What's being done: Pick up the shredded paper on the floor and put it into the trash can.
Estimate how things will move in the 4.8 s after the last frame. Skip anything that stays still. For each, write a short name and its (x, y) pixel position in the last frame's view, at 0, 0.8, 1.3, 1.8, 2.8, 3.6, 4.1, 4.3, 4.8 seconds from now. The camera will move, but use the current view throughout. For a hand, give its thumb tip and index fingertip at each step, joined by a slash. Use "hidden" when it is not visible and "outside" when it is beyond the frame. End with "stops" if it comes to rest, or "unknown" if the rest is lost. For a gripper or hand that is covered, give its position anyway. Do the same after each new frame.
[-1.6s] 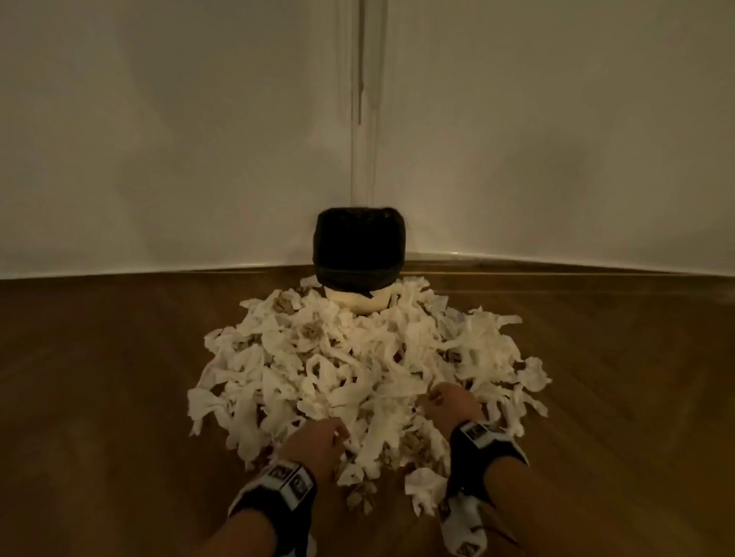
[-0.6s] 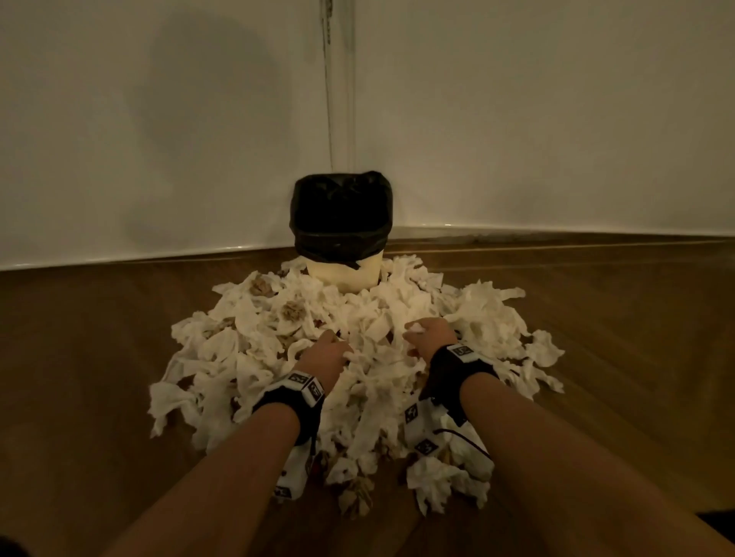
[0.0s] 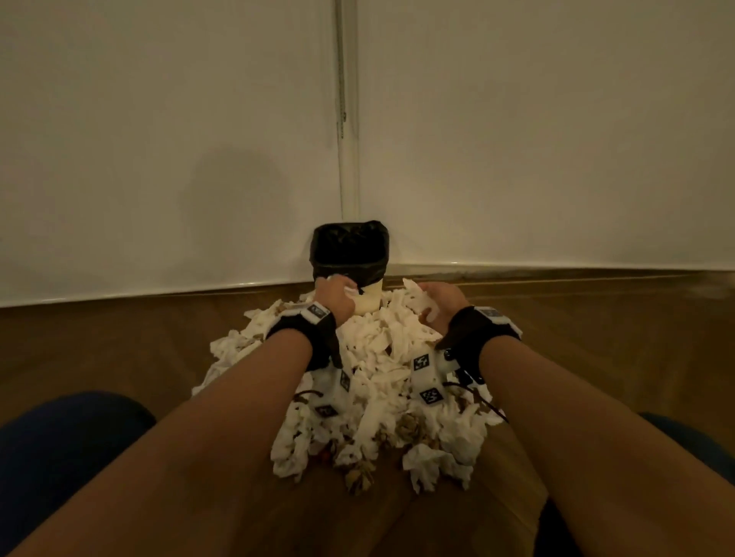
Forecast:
long white paper strip: (348, 291) (335, 209) (322, 173) (331, 240) hidden hidden hidden hidden hidden
small white paper scrap: (420, 300) (393, 241) (376, 203) (360, 257) hidden hidden hidden hidden hidden
crumpled brown and white paper scraps: hidden hidden hidden hidden hidden (390, 415) (354, 343) (330, 286) (335, 232)
crumpled brown paper scrap: hidden hidden hidden hidden hidden (404, 415) (401, 354) (393, 300) (367, 236)
left hand: (342, 303)/(352, 287) (324, 180)/(328, 178) (321, 180)/(316, 167) (324, 231)/(305, 213) (375, 425)/(380, 420) (390, 421)/(391, 412) (357, 337)/(360, 332) (335, 288)/(339, 277) (339, 235)/(334, 228)
right hand: (425, 292)/(416, 290) (395, 236)/(388, 241) (377, 204)/(368, 202) (365, 250)/(372, 236) (409, 414)/(412, 410) (394, 421)/(404, 418) (407, 344)/(405, 345) (404, 291)/(399, 288) (369, 231)/(374, 223)

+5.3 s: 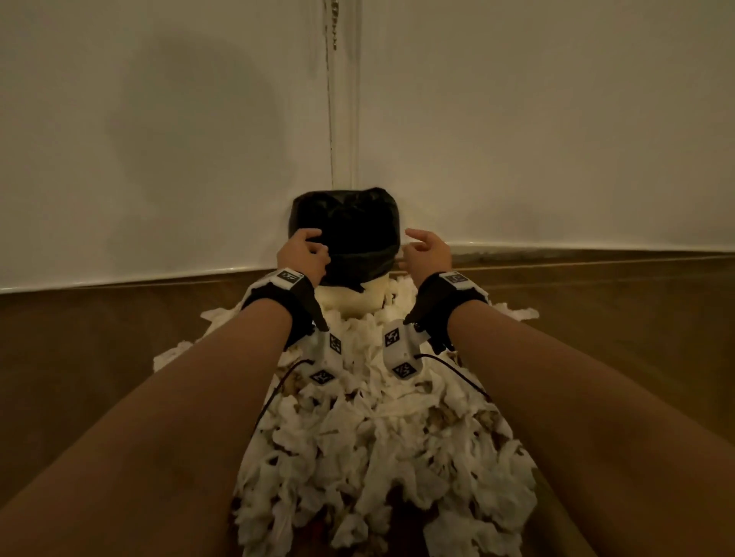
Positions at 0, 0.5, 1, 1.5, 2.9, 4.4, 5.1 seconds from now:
crumpled brown and white paper scraps: outside outside outside (356, 543) (336, 470) hidden hidden
small white paper scrap: hidden hidden hidden (407, 509) (415, 436) hidden hidden
left hand: (323, 247)/(319, 235) (362, 409)/(375, 414) outside/(362, 521) (352, 553)/(345, 509) (331, 448)/(344, 441) (335, 264)/(334, 254) (430, 506)/(436, 502)
right hand: (408, 251)/(407, 236) (478, 430)/(474, 422) (437, 514)/(432, 510) (404, 519)/(401, 512) (419, 440)/(407, 420) (437, 294)/(432, 288) (500, 511)/(491, 506)

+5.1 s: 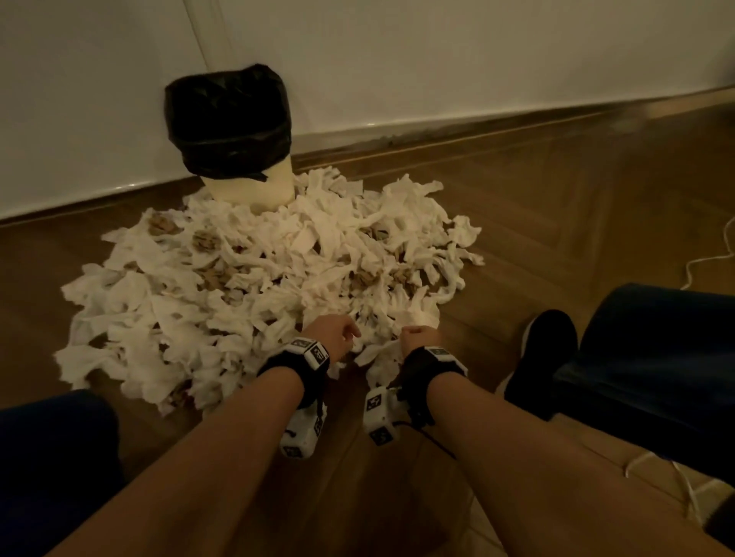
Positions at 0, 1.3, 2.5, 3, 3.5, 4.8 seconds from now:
white shredded paper wad: hidden (348, 330) (318, 300) (277, 287) (201, 129) hidden
white shredded paper clump: (382, 359) (406, 333) (403, 306) (382, 280) (277, 113) hidden
left hand: (351, 338)/(357, 335) (335, 331)/(354, 325) (311, 311)/(326, 292) (273, 271)/(294, 270) (195, 132)/(186, 119) (244, 219)/(255, 216)
right hand: (406, 329)/(402, 330) (421, 327)/(411, 328) (405, 276)/(405, 300) (396, 251)/(377, 274) (280, 112)/(280, 107) (384, 233)/(375, 231)

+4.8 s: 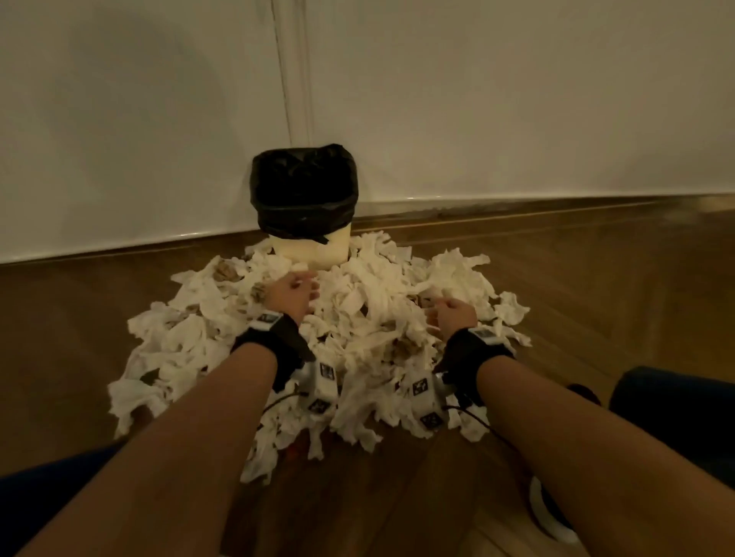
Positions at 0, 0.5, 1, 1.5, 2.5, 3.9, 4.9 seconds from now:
white shredded paper wad: hidden hidden hidden (397, 398) (398, 391) (341, 370) (334, 371)
twisted white paper strips: hidden hidden (443, 389) (460, 392) (468, 415) (458, 395) (430, 377)
left hand: (307, 279)/(317, 277) (408, 385)/(411, 385) (403, 407)/(406, 396) (393, 399)/(398, 388) (386, 390)/(396, 381) (330, 359)/(343, 366) (335, 373)/(342, 359)
right hand: (436, 305)/(426, 301) (489, 404)/(484, 398) (430, 409)/(463, 391) (480, 412)/(476, 403) (490, 400)/(481, 402) (459, 384)/(447, 389) (418, 375)/(412, 370)

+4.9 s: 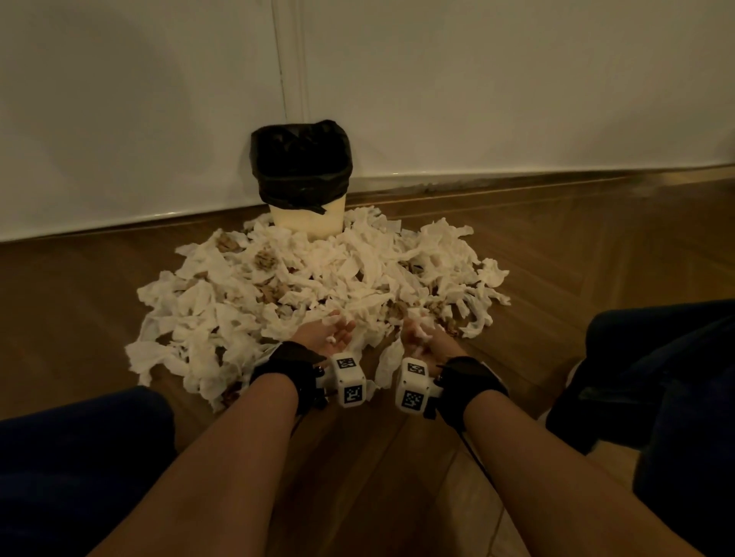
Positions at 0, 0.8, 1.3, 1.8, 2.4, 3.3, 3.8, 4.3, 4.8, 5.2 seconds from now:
white shredded paper wad: (338, 324) (324, 273) (277, 139) (289, 139) hidden hidden hidden hidden hidden hidden
twisted white paper strips: (423, 325) (422, 260) (368, 137) (320, 145) hidden hidden hidden hidden hidden hidden
white shredded paper wad: hidden hidden hidden hidden hidden hidden (390, 362) (396, 339) (375, 331) (354, 288)
crumpled white paper strip: hidden hidden (418, 371) (418, 371) (418, 371) (420, 368) (428, 364) (447, 347) (440, 340) (458, 309)
left hand: (339, 324)/(344, 314) (318, 281)/(320, 259) (275, 147)/(267, 136) (286, 155)/(274, 148) (311, 227)/(326, 222) (392, 385)/(397, 352) (385, 374)/(382, 358) (386, 334)/(387, 331) (371, 314)/(382, 328) (345, 262)/(358, 294)
right hand: (412, 324)/(407, 319) (415, 275)/(420, 238) (361, 138)/(355, 132) (337, 142)/(340, 135) (408, 213)/(403, 214) (412, 365)/(456, 364) (431, 372)/(432, 363) (449, 364)/(447, 355) (454, 321)/(448, 327) (450, 307)/(446, 300)

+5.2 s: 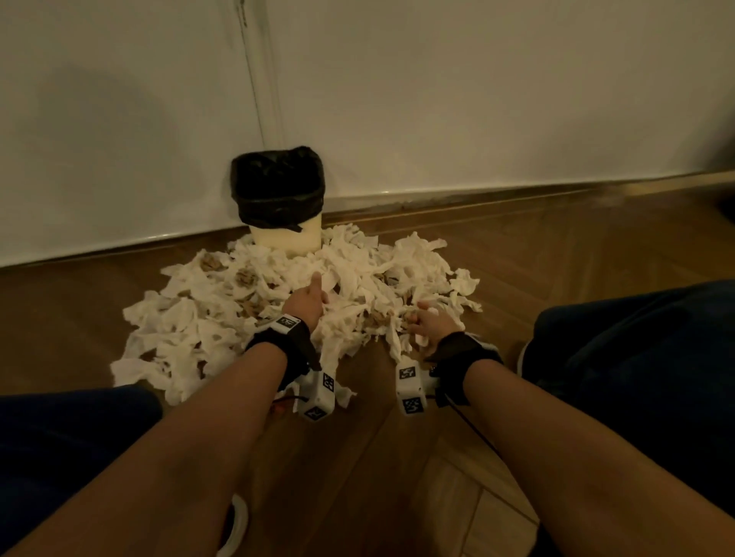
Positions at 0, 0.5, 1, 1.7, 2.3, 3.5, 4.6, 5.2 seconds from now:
white shredded paper wad: (325, 299) (285, 230) (250, 170) hidden hidden hidden hidden hidden
crumpled white paper strip: (423, 315) (357, 236) (300, 168) hidden hidden hidden hidden hidden
white paper shred: hidden hidden hidden hidden (402, 345) (374, 338) (359, 306) (289, 239)
brown and red paper scraps: hidden hidden hidden hidden (428, 333) (405, 327) (435, 310) (357, 250)
left hand: (316, 274)/(329, 304) (252, 210)/(254, 197) (254, 165)/(246, 169) (293, 211)/(310, 209) (393, 336)/(399, 328) (373, 339)/(372, 335) (359, 309)/(364, 306) (289, 244)/(291, 236)
right hand: (415, 313)/(413, 307) (354, 202)/(351, 201) (297, 159)/(299, 158) (384, 213)/(371, 210) (445, 325)/(439, 325) (406, 339)/(399, 318) (442, 298)/(432, 297) (361, 239)/(351, 235)

